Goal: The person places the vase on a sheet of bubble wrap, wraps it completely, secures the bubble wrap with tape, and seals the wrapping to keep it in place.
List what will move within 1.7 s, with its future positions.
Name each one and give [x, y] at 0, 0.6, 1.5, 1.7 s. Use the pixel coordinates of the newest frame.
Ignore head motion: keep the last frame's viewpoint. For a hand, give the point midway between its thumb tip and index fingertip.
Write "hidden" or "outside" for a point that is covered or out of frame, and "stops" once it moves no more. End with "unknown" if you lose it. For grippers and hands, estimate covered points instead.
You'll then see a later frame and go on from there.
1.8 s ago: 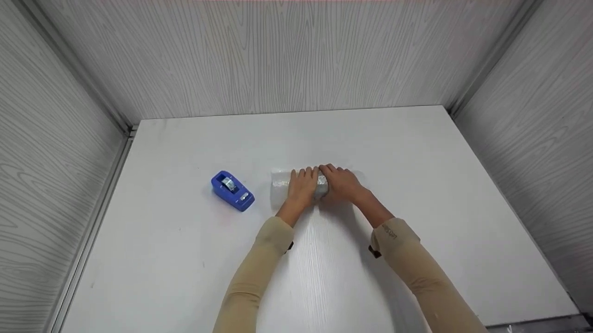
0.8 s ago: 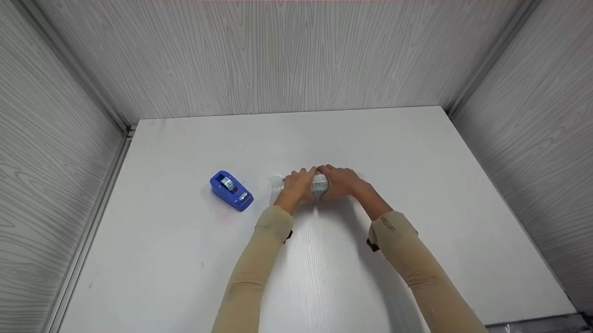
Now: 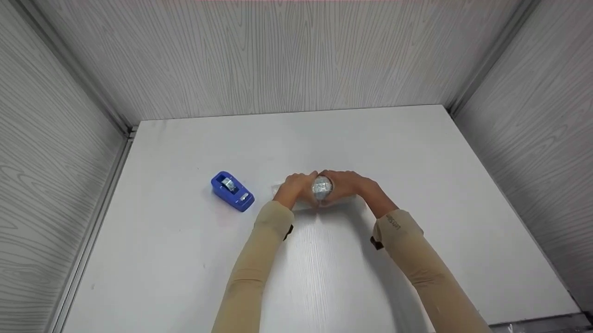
left hand: [315, 186] [314, 185] [311, 178] [309, 174]

